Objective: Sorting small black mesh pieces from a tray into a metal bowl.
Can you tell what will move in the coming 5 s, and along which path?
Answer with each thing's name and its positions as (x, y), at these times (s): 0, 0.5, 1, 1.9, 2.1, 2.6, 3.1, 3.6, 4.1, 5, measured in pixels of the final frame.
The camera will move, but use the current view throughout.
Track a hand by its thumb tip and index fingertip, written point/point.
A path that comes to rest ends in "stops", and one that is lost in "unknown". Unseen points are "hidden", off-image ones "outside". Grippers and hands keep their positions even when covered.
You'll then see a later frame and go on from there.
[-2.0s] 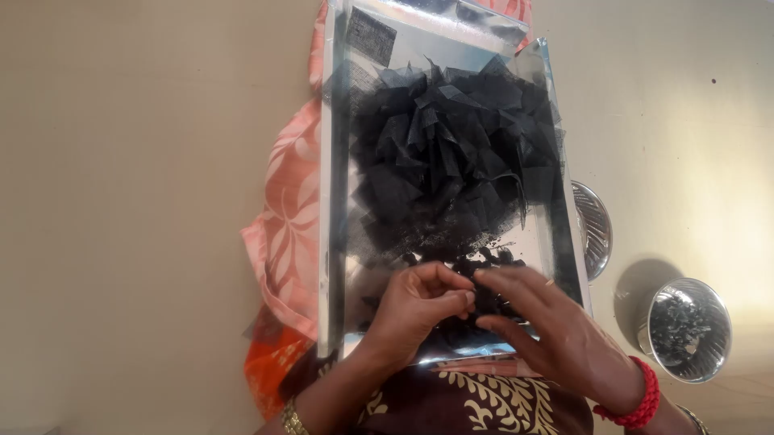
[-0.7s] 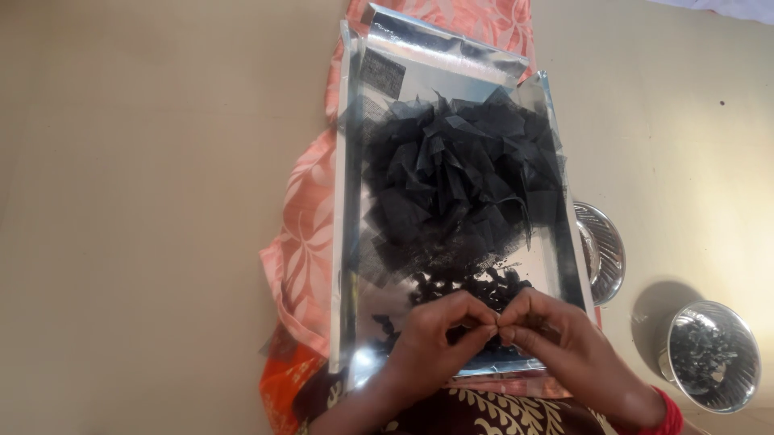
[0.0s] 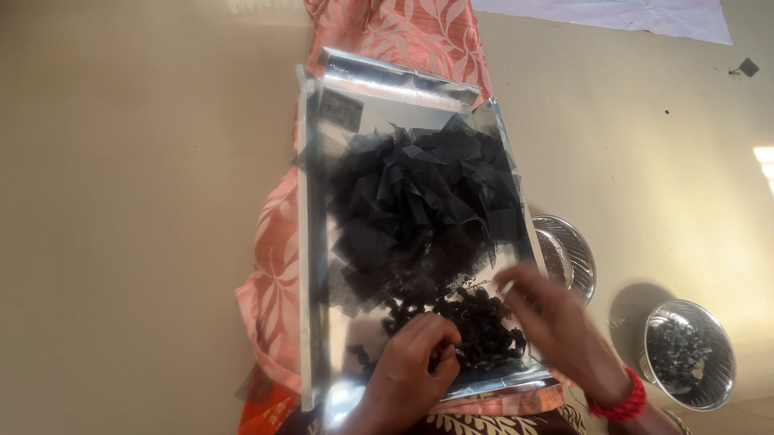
small black mesh piece: hidden (490, 246) (456, 298) (444, 318) (445, 321) (452, 325) (442, 325) (443, 327) (443, 324) (448, 322)
left hand: (451, 353)/(449, 343) (457, 348)/(453, 336) (441, 293)/(444, 289) (436, 306)/(448, 299) (436, 311)/(449, 305) (439, 315)/(455, 309) (435, 321)/(452, 306) stops
right hand: (491, 311)/(481, 309) (501, 258)/(506, 244) (482, 305)/(478, 292) (522, 268)/(521, 267) (539, 265)/(532, 259) (495, 317)/(482, 311) (471, 320)/(453, 308) (469, 326)/(454, 313) (504, 308)/(488, 297) (466, 327)/(455, 300)

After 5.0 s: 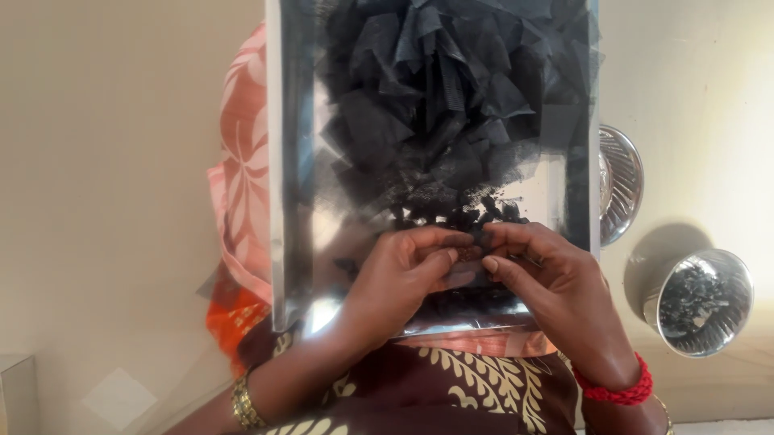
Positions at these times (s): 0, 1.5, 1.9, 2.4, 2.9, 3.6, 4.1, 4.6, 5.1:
left hand: (453, 252)/(474, 240) (444, 254)/(456, 241) (449, 252)/(458, 245) (478, 277)/(477, 244) (456, 261)/(454, 246) (468, 263)/(464, 249) (465, 256)/(456, 236) (470, 261)/(473, 241) (461, 258)/(462, 247)
right hand: (494, 265)/(486, 231) (471, 275)/(462, 239) (471, 263)/(463, 249) (486, 255)/(478, 241) (473, 257)/(470, 241) (491, 258)/(485, 240) (480, 269)/(470, 246) (494, 251)/(487, 237) (483, 272)/(471, 241)

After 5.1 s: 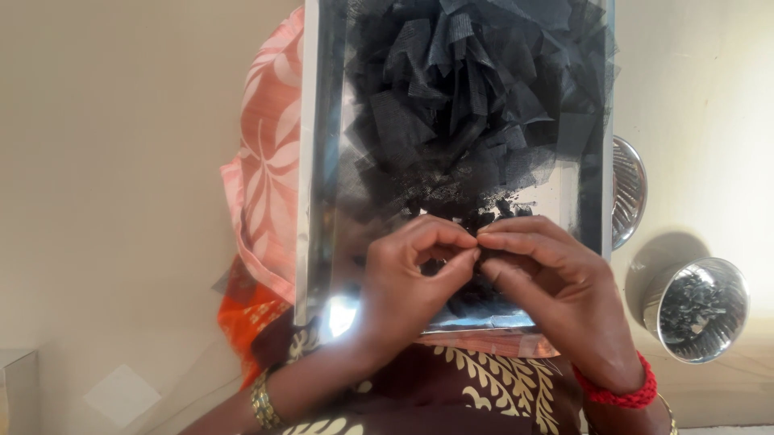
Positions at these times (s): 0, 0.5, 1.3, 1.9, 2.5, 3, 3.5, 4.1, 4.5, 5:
small black mesh piece: (479, 248) (491, 258) (486, 277) (486, 277) (507, 291) (477, 294) (515, 281) hidden hidden hidden
small black mesh piece: hidden hidden hidden hidden hidden hidden hidden hidden (372, 175) (486, 240)
left hand: (472, 256)/(474, 246) (480, 272)/(480, 260) (477, 279)/(481, 270) (482, 289)/(480, 276) (495, 314)/(503, 301) (478, 303)/(475, 279) (502, 316)/(517, 295) (482, 312)/(490, 288) (487, 300)/(499, 271) (474, 250)/(471, 209)
right hand: (494, 270)/(483, 239) (503, 263)/(497, 255) (497, 292)/(500, 280) (499, 292)/(498, 256) (513, 285)/(517, 274) (501, 316)/(481, 268) (520, 279)/(511, 260) (361, 198)/(339, 161) (383, 177)/(381, 170) (508, 253)/(497, 235)

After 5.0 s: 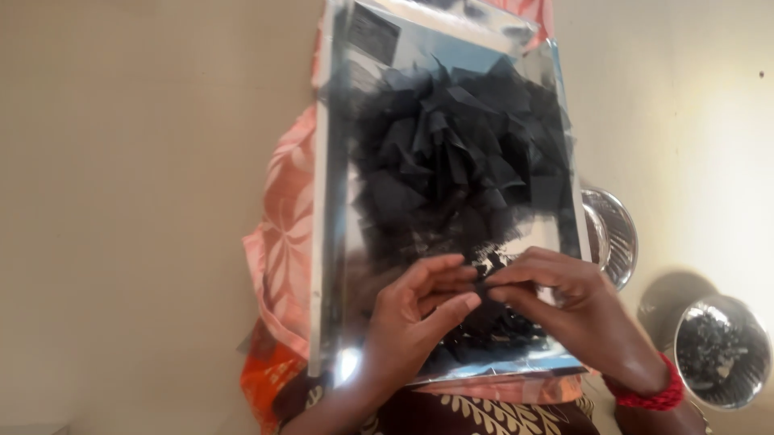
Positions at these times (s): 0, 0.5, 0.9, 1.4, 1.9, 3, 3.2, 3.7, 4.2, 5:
small black mesh piece: (479, 289) (457, 297) (466, 302) (470, 306) stops
left hand: (469, 299)/(462, 261) (453, 296)/(463, 282) (460, 293)/(469, 292) (463, 297)/(475, 289) (468, 300)/(485, 292) (462, 300)/(488, 295) stops
right hand: (500, 299)/(490, 284) (600, 239)/(599, 228) (565, 257)/(559, 251) (573, 266)/(570, 258) (594, 272)/(582, 270) (499, 306)/(483, 294) (502, 305)/(487, 291) (563, 286)/(550, 276) (634, 223)/(634, 220) (487, 339)/(482, 301)

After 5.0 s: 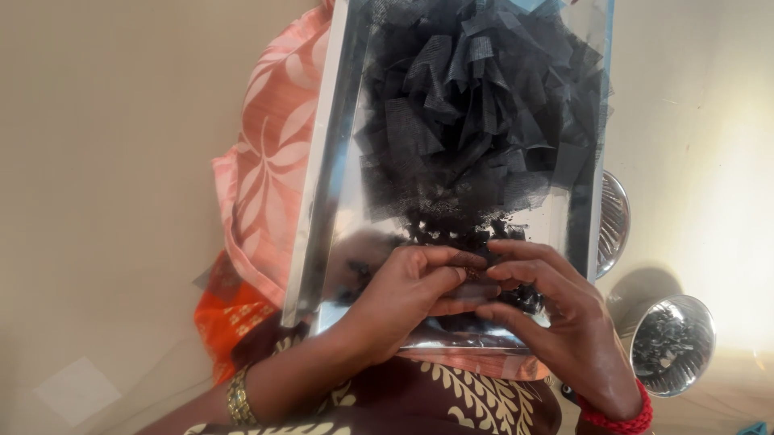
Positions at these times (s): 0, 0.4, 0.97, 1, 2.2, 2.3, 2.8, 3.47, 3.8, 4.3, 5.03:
small black mesh piece: (476, 278) (474, 275) (470, 281) (470, 281) (496, 282) (502, 281) (498, 286) (489, 286) (489, 292) (492, 294) (495, 298)
left hand: (463, 269)/(488, 267) (460, 269)/(484, 266) (460, 275)/(471, 273) (460, 276)/(471, 273) (489, 279)/(494, 251) (487, 278)/(495, 253) (488, 288)/(497, 272) (484, 290)/(488, 282) (483, 292)/(486, 285) (484, 291)/(485, 284) (488, 307)/(485, 298)
right hand: (487, 313)/(489, 273) (491, 294)/(488, 274) (488, 299)/(482, 283) (489, 298)/(483, 283) (505, 290)/(499, 272) (512, 287)/(506, 267) (509, 288)/(499, 276) (503, 291)/(490, 280) (501, 302)/(490, 291) (505, 314)/(498, 289) (504, 304)/(498, 287)

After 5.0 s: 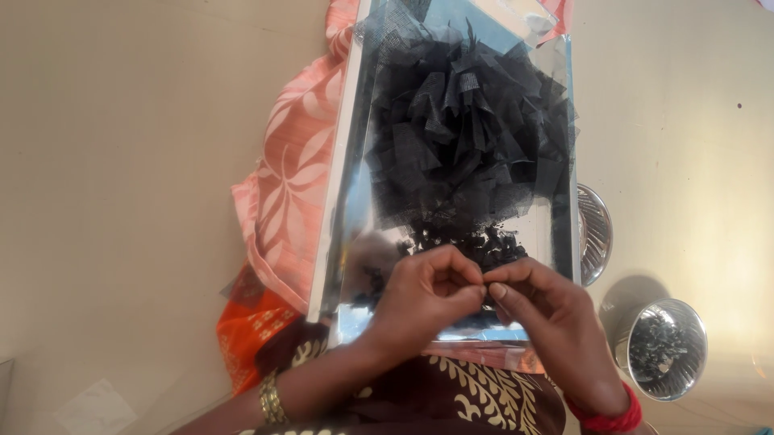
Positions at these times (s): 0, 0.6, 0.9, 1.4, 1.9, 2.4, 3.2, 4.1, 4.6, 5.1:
small black mesh piece: (486, 288) (490, 295) (497, 305) (476, 304) (501, 304) (478, 301) (493, 309) (492, 313) (490, 303) hidden
left hand: (481, 295)/(477, 288) (482, 301)/(480, 293) (493, 316)/(488, 311) (474, 311)/(471, 294) (492, 328)/(496, 315) (475, 309)/(465, 285) (486, 316)/(481, 301) (484, 321)/(477, 305) (480, 319)/(479, 305) (463, 317)/(466, 306)
right hand: (495, 293)/(488, 279) (500, 306)/(494, 296) (506, 293)/(503, 283) (489, 327)/(478, 273) (507, 299)/(492, 277) (489, 323)/(483, 267) (498, 313)/(495, 268) (501, 317)/(495, 271) (509, 294)/(499, 273) (455, 240)/(460, 213)

